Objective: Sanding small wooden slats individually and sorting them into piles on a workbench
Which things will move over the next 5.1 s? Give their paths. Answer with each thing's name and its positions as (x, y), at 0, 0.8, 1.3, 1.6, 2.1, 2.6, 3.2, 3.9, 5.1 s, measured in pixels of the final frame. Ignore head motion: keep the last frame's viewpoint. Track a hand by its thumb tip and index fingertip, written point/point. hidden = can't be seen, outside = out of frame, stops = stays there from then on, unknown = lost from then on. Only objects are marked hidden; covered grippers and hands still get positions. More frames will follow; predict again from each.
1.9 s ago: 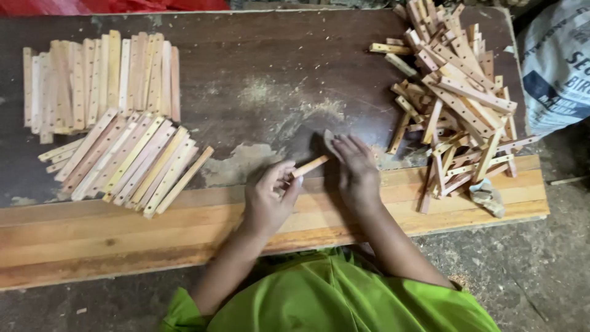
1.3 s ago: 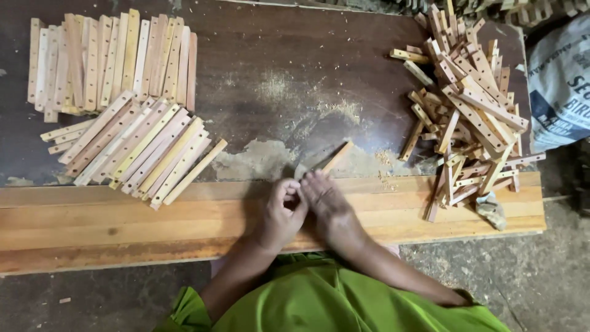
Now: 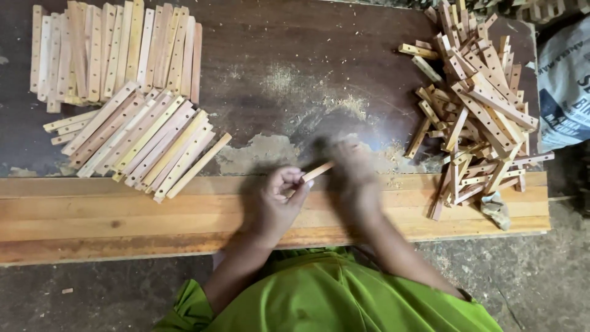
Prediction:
small piece of sandpaper: hidden hidden (356, 135) (349, 145) (312, 177) (344, 161) (327, 146) (323, 173) (386, 164)
peach wooden slat with holes: (327, 166) (331, 167) (333, 163) (331, 171) (336, 163) (331, 158) (323, 154) (324, 160) (358, 139)
left hand: (310, 182)/(300, 172) (312, 186)/(296, 184) (313, 182)/(304, 174) (318, 188)/(306, 180) (314, 186)/(306, 187) (313, 185)/(307, 180) (310, 179)/(302, 175) (305, 180)/(303, 167) (329, 152)/(327, 148)
right hand: (333, 171)/(325, 149) (332, 179)/(322, 161) (367, 158)/(360, 132) (347, 165)/(343, 149) (331, 191)/(312, 176) (351, 165)/(353, 155) (329, 179)/(332, 136) (315, 185)/(315, 180) (387, 159)/(390, 149)

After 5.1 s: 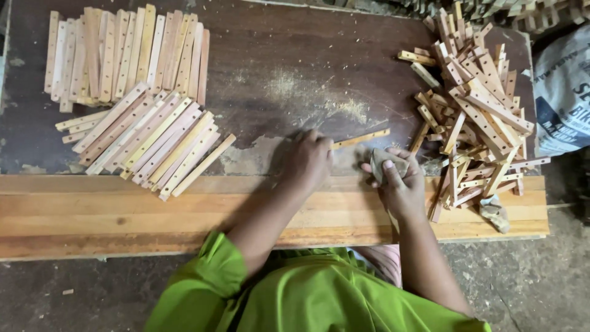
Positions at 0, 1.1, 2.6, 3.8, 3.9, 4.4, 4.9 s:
small piece of sandpaper: (385, 164) (346, 136) (310, 166) (356, 133) stops
peach wooden slat with holes: (358, 140) (331, 163) stops
left hand: (330, 153)/(328, 150) (310, 187)/(307, 183) (308, 188)/(300, 181) (308, 183)/(304, 176) (310, 186)/(300, 178) (310, 187)/(302, 187) (307, 186)/(301, 185)
right hand: (386, 160)/(388, 150) (349, 156)/(348, 129) (322, 191)/(307, 166) (363, 149)/(360, 123) (345, 174)/(336, 147) (329, 195)/(314, 168) (357, 150)/(351, 125)

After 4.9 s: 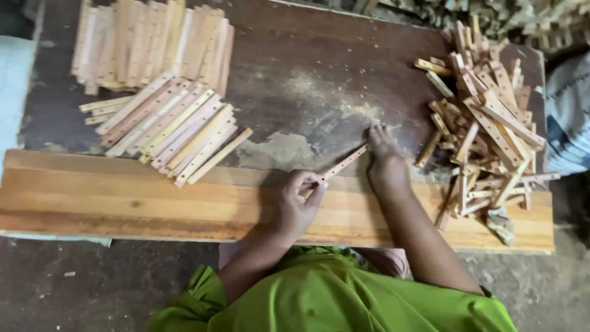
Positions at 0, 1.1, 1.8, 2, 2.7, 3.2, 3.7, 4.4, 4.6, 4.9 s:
small piece of sandpaper: (372, 135) (421, 181) (388, 159) (363, 156) (330, 162) (351, 138) hidden hidden hidden (356, 138)
peach wooden slat with holes: (343, 164) (223, 153) stops
pale wooden slat with holes: hidden hidden (362, 160) (344, 170) (344, 165) (336, 165) (334, 165) (339, 165) stops
left hand: (319, 183)/(313, 181) (387, 171)/(383, 156) (341, 173)/(342, 167) (332, 188)/(326, 172) (322, 188)/(319, 181) (316, 187)/(313, 181) (315, 186)/(313, 179) (317, 189)/(306, 191) (321, 191)/(310, 193) (321, 188)/(312, 196)
right hand: (369, 152)/(365, 127) (412, 177)/(423, 184) (392, 167)/(391, 154) (370, 163)/(363, 147) (337, 186)/(329, 161) (349, 158)/(357, 133) (355, 161)/(348, 143) (348, 175)/(335, 149) (339, 180)/(331, 155) (365, 161)/(361, 133)

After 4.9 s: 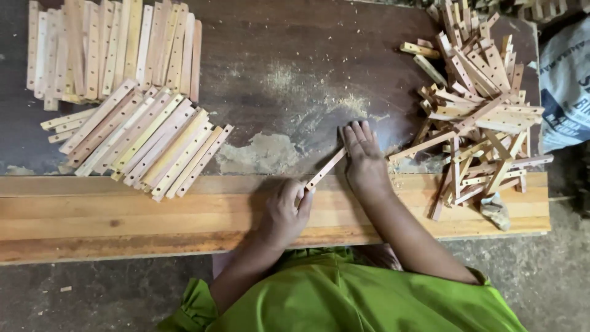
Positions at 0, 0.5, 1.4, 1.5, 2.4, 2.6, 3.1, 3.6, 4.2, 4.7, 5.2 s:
small piece of sandpaper: (343, 134) (345, 133) (348, 132) (348, 132) (347, 133) (347, 133) (349, 134) (350, 136) (327, 159) (306, 179) (238, 108)
pale wooden slat with holes: (329, 166) (328, 161) (328, 164) (329, 162) (330, 164) (327, 161) (330, 167) (332, 168) (329, 165) (336, 166) (219, 146)
left hand: (310, 189)/(300, 198) (306, 188)/(295, 200) (309, 190)/(296, 185) (311, 188)/(297, 185) (305, 192)/(296, 192) (310, 183)/(297, 174) (314, 190)/(301, 188) (314, 190)/(303, 187) (314, 185)/(308, 176) (309, 195)/(301, 195) (185, 184)/(178, 182)
right hand: (354, 157)/(347, 128) (336, 163)/(331, 133) (361, 152)/(352, 126) (328, 178)/(314, 152) (322, 199)/(300, 170) (357, 152)/(351, 129) (353, 154)/(344, 140) (350, 160)/(350, 134) (348, 169)/(337, 142) (325, 210)/(307, 180) (251, 123)/(229, 99)

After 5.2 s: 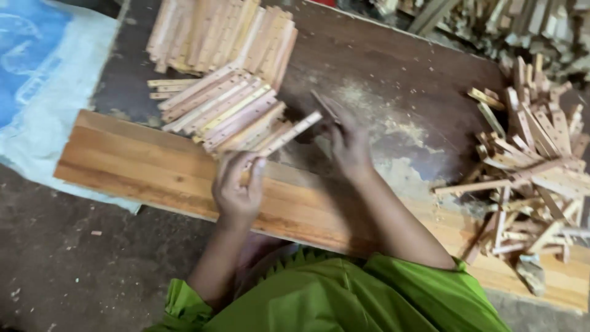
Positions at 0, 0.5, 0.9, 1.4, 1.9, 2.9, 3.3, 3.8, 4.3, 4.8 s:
small piece of sandpaper: (323, 105) (349, 116) (448, 223) (417, 180) (406, 163) (350, 187) (349, 187) (401, 162) (411, 164) (383, 173)
pale wooden slat with holes: (288, 136) (258, 126) (260, 143) stops
salmon wooden slat with holes: (470, 187) (470, 187) (470, 187) (403, 178) (381, 188) (386, 181) (385, 182) (383, 175) (388, 185) (389, 182)
left hand: (262, 158)/(258, 154) (240, 143)/(232, 133) (436, 202)/(445, 179) (382, 192)/(383, 184) (360, 202)/(346, 198) (351, 202)/(340, 203) (346, 202)/(338, 204) (364, 185)/(360, 184) (362, 200)/(365, 190) (362, 199)/(365, 189)
right hand: (328, 121)/(320, 95) (348, 126)/(345, 103) (450, 228)/(450, 219) (417, 188)/(421, 167) (409, 182)/(414, 156) (363, 222)/(354, 186) (359, 222)/(351, 186) (406, 181)/(409, 156) (414, 185)/(419, 158) (372, 194)/(380, 165)

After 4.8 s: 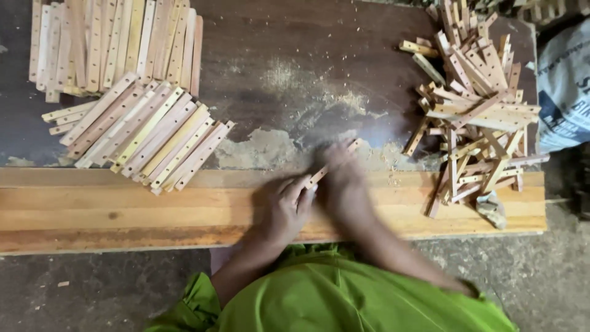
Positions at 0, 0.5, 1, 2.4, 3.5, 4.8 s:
small piece of sandpaper: (330, 153) (302, 170) (348, 135) hidden (359, 142) (405, 167)
salmon wooden slat with holes: (334, 162) (332, 159) (324, 161) (329, 163) (333, 170) (181, 151)
left hand: (311, 186)/(311, 175) (307, 188)/(309, 181) (304, 179)/(298, 166) (307, 183)/(296, 183) (307, 189)/(305, 191) (411, 132)/(416, 110)
right hand: (323, 176)/(322, 145) (319, 200)/(302, 168) (357, 156)/(353, 126) (341, 174)/(331, 146) (364, 160)/(359, 133) (405, 172)/(413, 160)

